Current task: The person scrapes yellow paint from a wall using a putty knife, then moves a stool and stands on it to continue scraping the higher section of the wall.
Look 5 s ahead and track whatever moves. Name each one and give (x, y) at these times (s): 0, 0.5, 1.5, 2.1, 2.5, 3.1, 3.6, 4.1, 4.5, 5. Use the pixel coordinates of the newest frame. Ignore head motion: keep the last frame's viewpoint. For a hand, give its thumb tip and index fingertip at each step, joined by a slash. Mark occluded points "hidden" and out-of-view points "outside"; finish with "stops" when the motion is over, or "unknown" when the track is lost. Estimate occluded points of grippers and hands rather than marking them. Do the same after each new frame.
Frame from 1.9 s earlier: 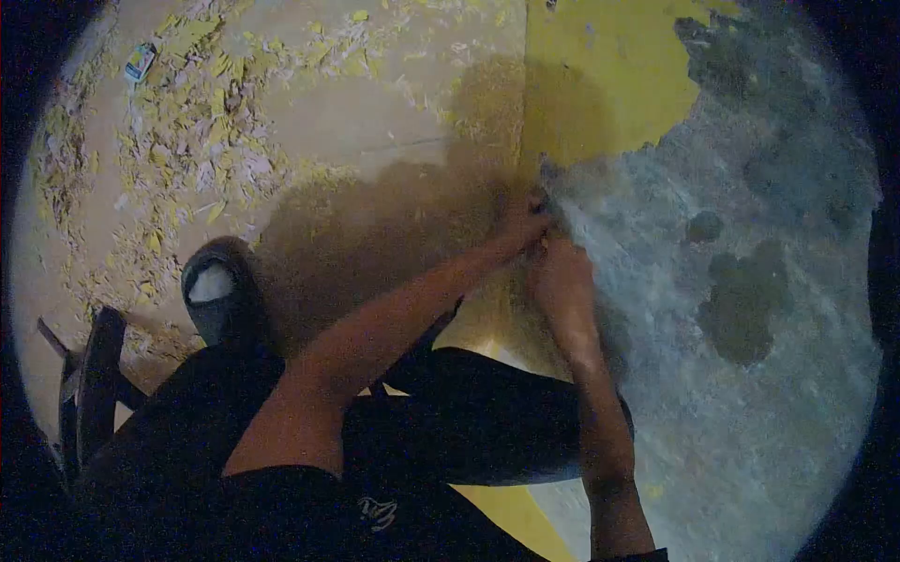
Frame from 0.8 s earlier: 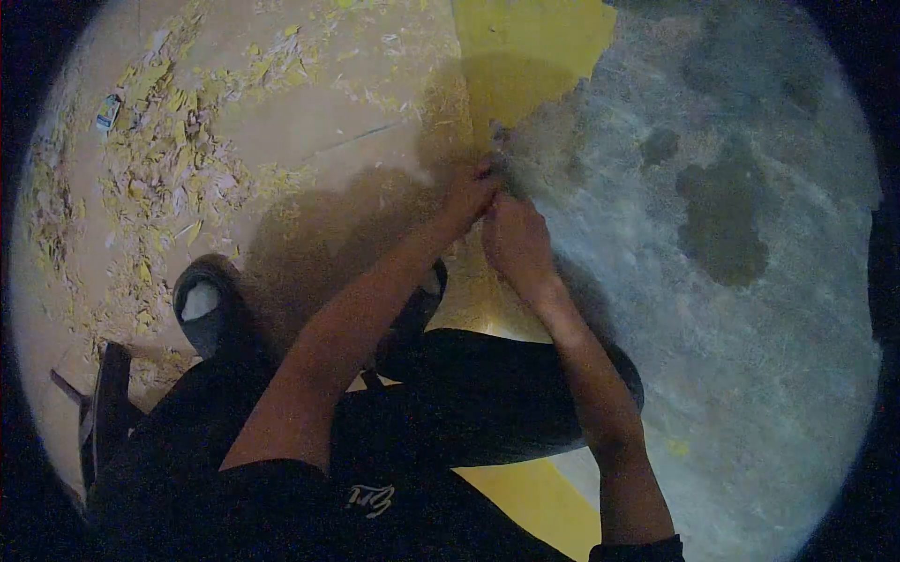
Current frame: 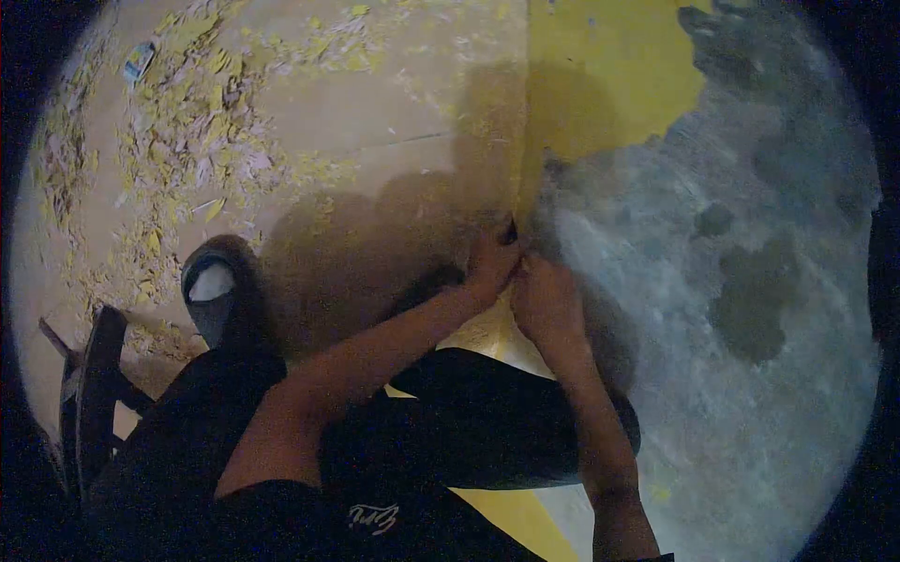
putty knife with wooden handle: (517, 249) (544, 230) (552, 214) (541, 206) (548, 213) (546, 196) (547, 195) (556, 197) stops
left hand: (525, 241)/(522, 230) (547, 220)/(547, 221) (552, 197)/(548, 199) (545, 198)/(544, 194) (555, 197)/(555, 202) (547, 191)/(542, 191) (548, 182)/(542, 190) (555, 173)/(553, 173) (558, 174)/(549, 179) (551, 174)/(545, 170)
right hand: (523, 271)/(525, 273) (536, 250)/(544, 243) (547, 226)/(550, 213) (533, 223)/(538, 216) (537, 218)/(543, 215) (544, 216)/(546, 220) (544, 211)/(547, 204) (546, 210)/(550, 204) (550, 203)/(551, 193) (554, 197)/(556, 204)

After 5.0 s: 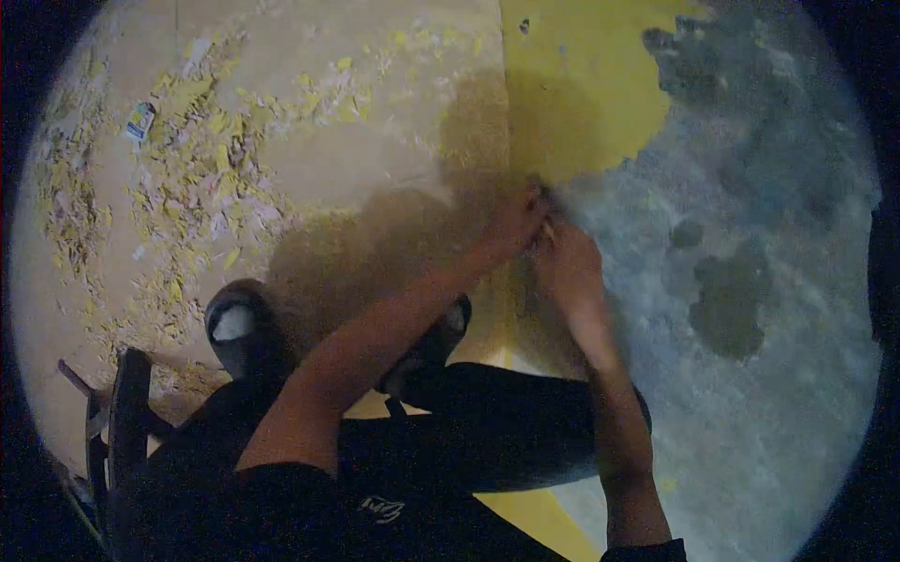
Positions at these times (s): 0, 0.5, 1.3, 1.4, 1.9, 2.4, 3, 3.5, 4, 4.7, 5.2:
putty knife with wooden handle: (544, 221) (535, 218) (551, 225) (543, 218) (541, 219) (541, 218) (529, 221) (533, 277) (556, 310) (480, 349) (512, 339)
left hand: (539, 200)/(534, 195) (534, 196)/(531, 206) (548, 207)/(542, 207) (545, 196)/(538, 196) (545, 213)/(538, 213) (544, 202)/(537, 208) (531, 213)/(527, 203) (528, 272)/(533, 261) (542, 324)/(552, 304) (465, 318)/(470, 316) (434, 193)/(444, 186)
right hand: (541, 226)/(544, 231) (530, 223)/(532, 225) (547, 232)/(547, 222) (553, 235)/(556, 225) (542, 231)/(541, 222) (542, 225)/(544, 224) (528, 241)/(531, 229) (532, 295)/(530, 295) (563, 336)/(564, 325) (478, 365)/(479, 361) (499, 358)/(504, 354)

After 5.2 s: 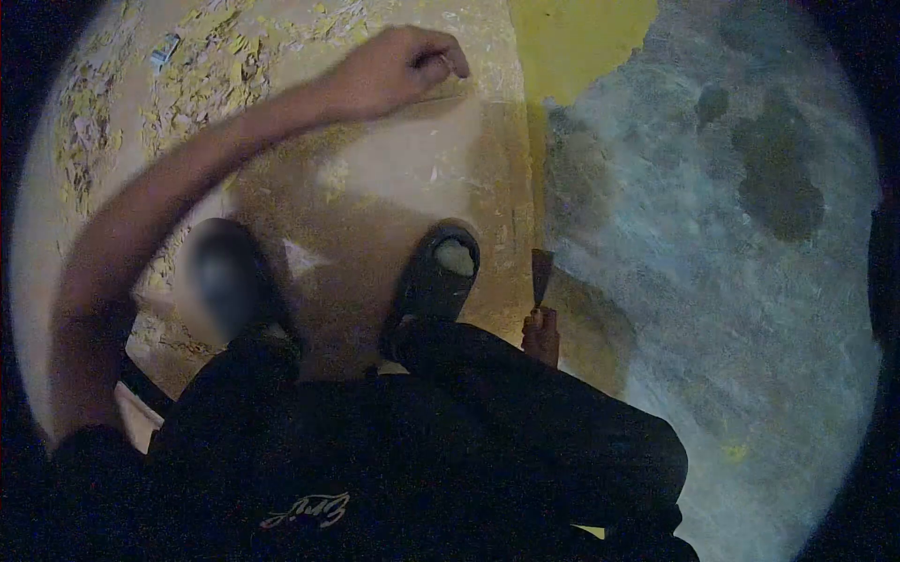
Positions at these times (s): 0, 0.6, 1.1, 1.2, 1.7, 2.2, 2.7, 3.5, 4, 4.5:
putty knife with wooden handle: (540, 296) (554, 220) (555, 185) (558, 184) (550, 181) (552, 186) (541, 186) (544, 186) (556, 161) (577, 159)
left hand: (444, 62)/(454, 65) (397, 144)/(407, 137) (569, 185)/(549, 166) (568, 182)/(556, 172) (553, 175)/(544, 160) (552, 179)/(544, 163) (548, 177)/(544, 164) (551, 183)/(548, 170) (560, 149)/(556, 137) (583, 153)/(580, 117)
right hand: (527, 318)/(532, 315) (550, 248)/(549, 247) (563, 204)/(562, 198) (571, 206)/(569, 201) (563, 192)/(563, 193) (558, 195)/(556, 187) (541, 197)/(543, 196) (546, 191)/(547, 195) (553, 176)/(553, 169) (570, 184)/(579, 179)

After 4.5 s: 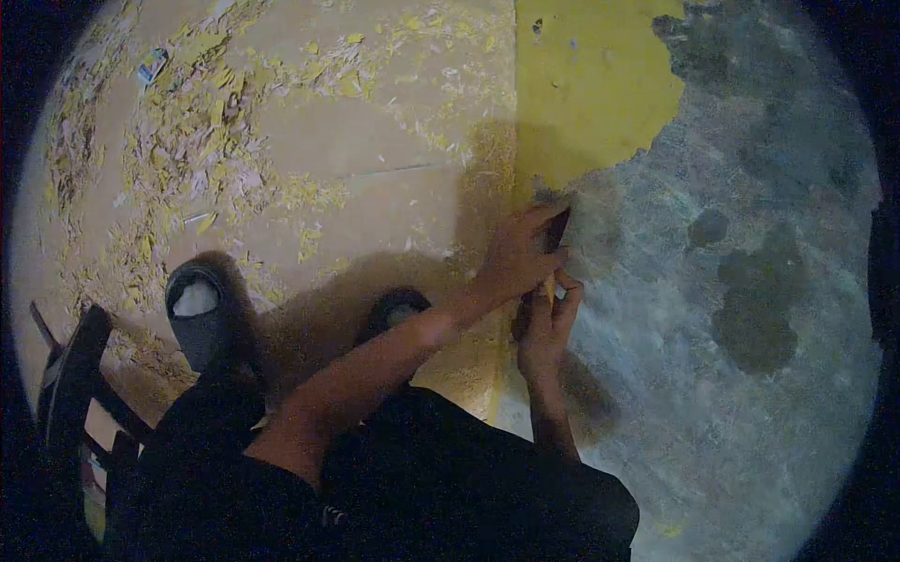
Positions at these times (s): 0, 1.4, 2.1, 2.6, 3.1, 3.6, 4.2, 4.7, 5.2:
putty knife with wooden handle: (553, 257) (525, 251) (520, 262) (526, 261) (530, 255) (524, 256) (529, 240) (529, 238) (533, 257)
left hand: (560, 251)/(564, 212) (534, 247)/(554, 220) (536, 239)/(557, 213) (527, 234)/(550, 209) (537, 234)/(555, 209) (535, 240)/(552, 218) (536, 229)/(552, 209) (532, 217)/(547, 199) (542, 232)/(552, 212)
right hand: (540, 286)/(551, 277) (495, 273)/(513, 259) (489, 274)/(514, 261) (500, 272)/(528, 254) (504, 269)/(525, 255) (497, 274)/(514, 259) (509, 269)/(526, 253) (508, 259)/(526, 247) (519, 270)/(537, 255)

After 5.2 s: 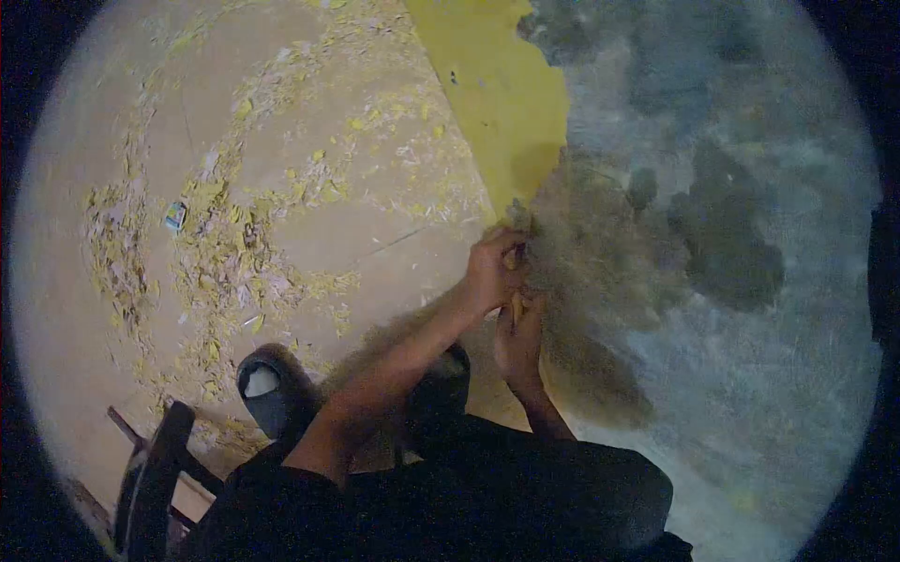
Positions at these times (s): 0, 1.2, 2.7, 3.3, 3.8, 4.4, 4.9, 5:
putty knife with wooden handle: (516, 278) (513, 270) (518, 259) (522, 249) (527, 240) (548, 257) (502, 260) (501, 256)
left hand: (519, 254)/(521, 233) (521, 260)/(523, 231) (529, 245)/(528, 220) (531, 221)/(527, 198) (535, 215)/(530, 191) (547, 223)/(548, 204) (323, 206)/(426, 166) (314, 203)/(424, 163)
right hand: (505, 294)/(519, 275) (499, 294)/(513, 280) (506, 290)/(522, 274) (512, 270)/(532, 252) (520, 274)/(534, 250) (551, 293)/(557, 269) (509, 305)/(527, 269) (504, 304)/(523, 267)

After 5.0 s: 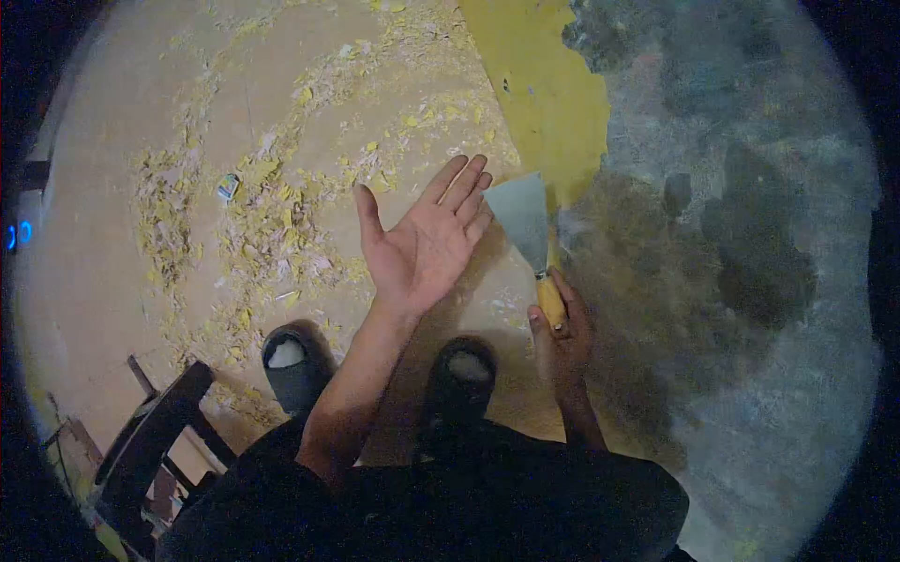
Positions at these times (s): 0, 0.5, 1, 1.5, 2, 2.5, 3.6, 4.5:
putty knife with wooden handle: (536, 259) (480, 285) (402, 344) (384, 349) (389, 352) (383, 349) (392, 334) (402, 284)
left hand: (358, 180)/(466, 156) (289, 197)/(421, 150) (204, 242)/(363, 147) (199, 338)/(379, 162) (245, 349)/(427, 190) (268, 339)/(311, 296) (260, 324)/(299, 282) (352, 317)/(383, 166)
right hand: (534, 306)/(556, 271) (491, 318)/(502, 288) (434, 361)/(426, 341) (429, 359)/(409, 356) (435, 360)/(422, 357) (437, 357)/(422, 353) (441, 368)/(436, 344) (441, 341)/(441, 289)

